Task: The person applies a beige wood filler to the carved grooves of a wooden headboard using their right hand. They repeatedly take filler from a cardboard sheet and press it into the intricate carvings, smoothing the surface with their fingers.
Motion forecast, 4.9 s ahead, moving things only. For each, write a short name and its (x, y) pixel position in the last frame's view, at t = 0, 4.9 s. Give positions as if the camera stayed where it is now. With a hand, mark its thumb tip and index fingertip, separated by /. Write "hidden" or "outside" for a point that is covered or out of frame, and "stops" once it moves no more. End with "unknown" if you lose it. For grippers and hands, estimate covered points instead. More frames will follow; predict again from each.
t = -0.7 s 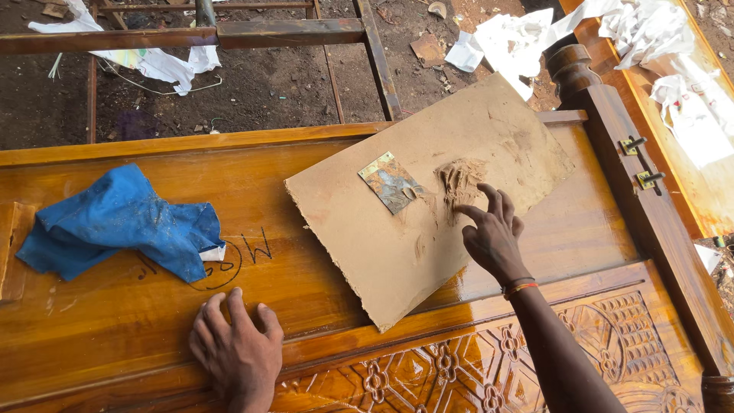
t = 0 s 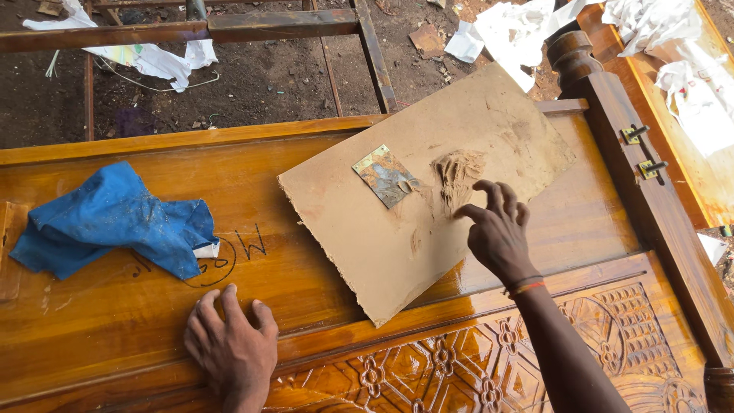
dab of beige wood filler: (455, 215) (534, 335)
left hand: (254, 305)/(229, 291) (216, 267)/(208, 289)
right hand: (484, 230)/(458, 215) (556, 357)/(538, 335)

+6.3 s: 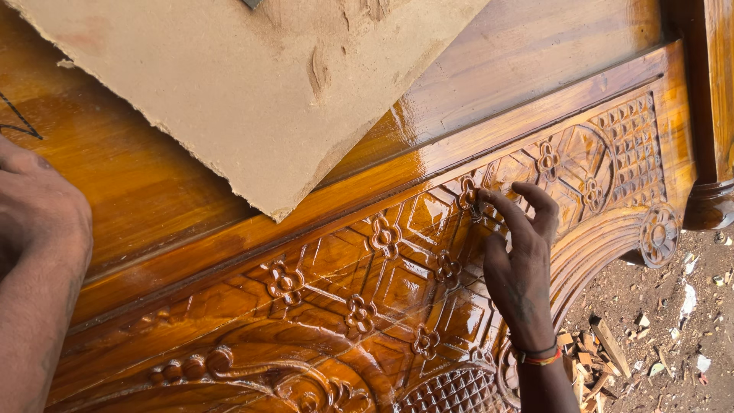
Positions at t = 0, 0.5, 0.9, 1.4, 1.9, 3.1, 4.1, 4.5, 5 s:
dab of beige wood filler: (478, 194) (478, 195) (479, 194) (480, 194) (473, 200) (474, 211) hidden hidden (463, 208)
left hand: outside/(13, 170) (2, 136)/(17, 169) (3, 138)/(20, 171) outside/(15, 172) outside/(17, 170) outside/(21, 166) (1, 136)/(24, 170) outside/(6, 166) outside
right hand: (496, 239)/(481, 199) (479, 257)/(480, 203) (454, 248)/(472, 213) (492, 239)/(477, 201) (485, 246)/(468, 203) (487, 232)/(479, 221) (440, 243)/(452, 248) (493, 234)/(468, 228) (485, 243)/(466, 208)

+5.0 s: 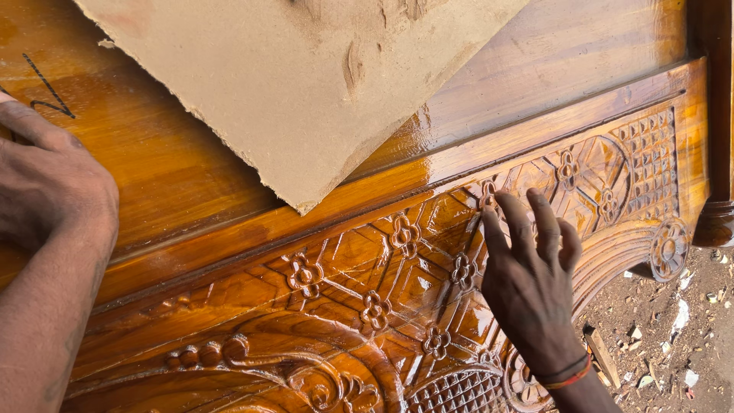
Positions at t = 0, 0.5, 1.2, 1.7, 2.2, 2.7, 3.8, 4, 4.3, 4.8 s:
left hand: (19, 102)/(22, 138) (29, 107)/(32, 143) (30, 113)/(33, 139) (23, 114)/(22, 140) (17, 114)/(13, 141) (4, 100)/outside (7, 99)/outside (11, 100)/outside outside (57, 95)/outside
right hand: (507, 246)/(490, 210) (476, 251)/(480, 238) (476, 281)/(480, 222) (449, 280)/(468, 216) (493, 243)/(489, 211) (438, 254)/(452, 249) (432, 264)/(460, 238) (432, 252)/(450, 257) (460, 260)/(475, 228) (457, 273)/(486, 248)

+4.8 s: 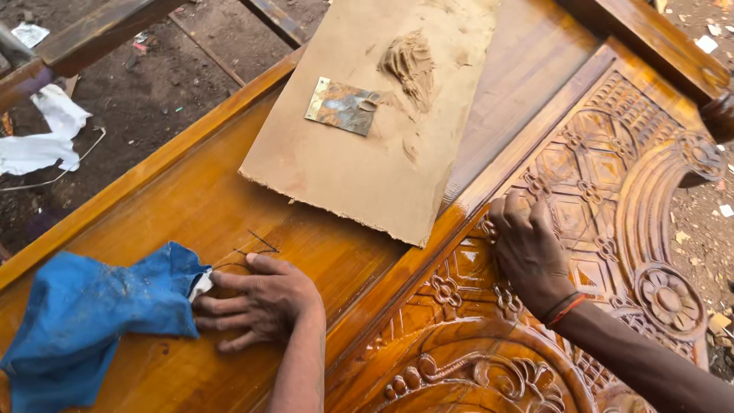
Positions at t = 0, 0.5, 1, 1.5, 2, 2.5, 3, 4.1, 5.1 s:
left hand: (251, 258)/(206, 276) (249, 251)/(207, 272) (243, 253)/(198, 274) (243, 249)/(198, 266) (244, 250)/(198, 266) (246, 252)/(199, 267) (245, 251)/(196, 266) (228, 258)/(183, 276) (229, 259)/(183, 271)
right hand: (505, 241)/(510, 217) (531, 245)/(523, 209) (511, 237)/(517, 212) (520, 220)/(521, 217) (546, 221)/(538, 212) (492, 252)/(505, 213) (515, 243)/(516, 236) (523, 232)/(491, 215) (521, 234)/(496, 229)

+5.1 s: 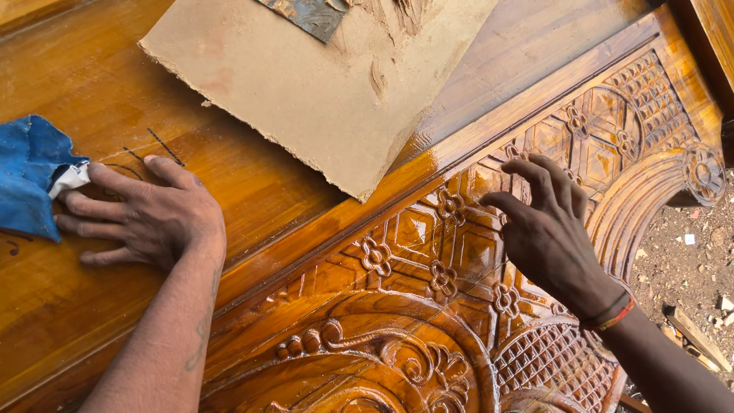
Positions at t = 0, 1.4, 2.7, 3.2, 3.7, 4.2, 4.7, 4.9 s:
left hand: (152, 164)/(86, 164) (145, 160)/(83, 162) (144, 158)/(81, 160) (141, 153)/(74, 155) (143, 156)/(74, 159) (139, 151)/(67, 158) (139, 147)/(69, 149) (144, 143)/(72, 146)
right hand: (515, 222)/(486, 208) (482, 227)/(458, 193) (482, 225)/(455, 208) (480, 237)/(457, 214) (483, 244)/(460, 216) (453, 92)/(433, 31) outside outside

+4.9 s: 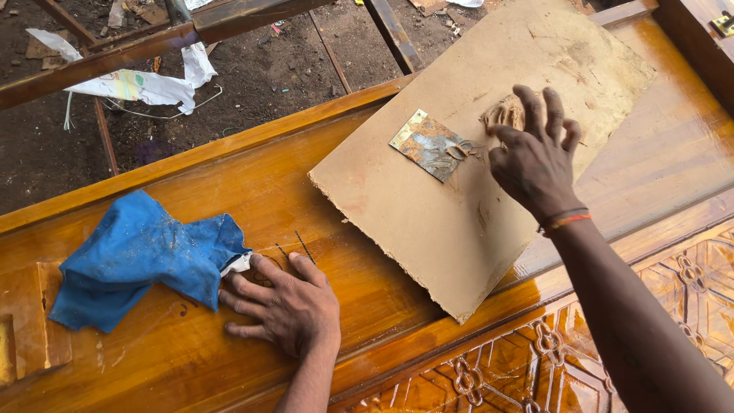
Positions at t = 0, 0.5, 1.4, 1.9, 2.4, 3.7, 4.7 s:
dab of beige wood filler: (491, 128) (579, 329) (554, 343) (559, 323) (540, 345) (536, 323) hidden
right hand: (500, 153)/(488, 134) (613, 377)/(592, 329) (577, 393)/(554, 346) (576, 367)/(564, 333) (567, 386)/(552, 344) (549, 368)/(540, 337) (540, 363)/(534, 337)

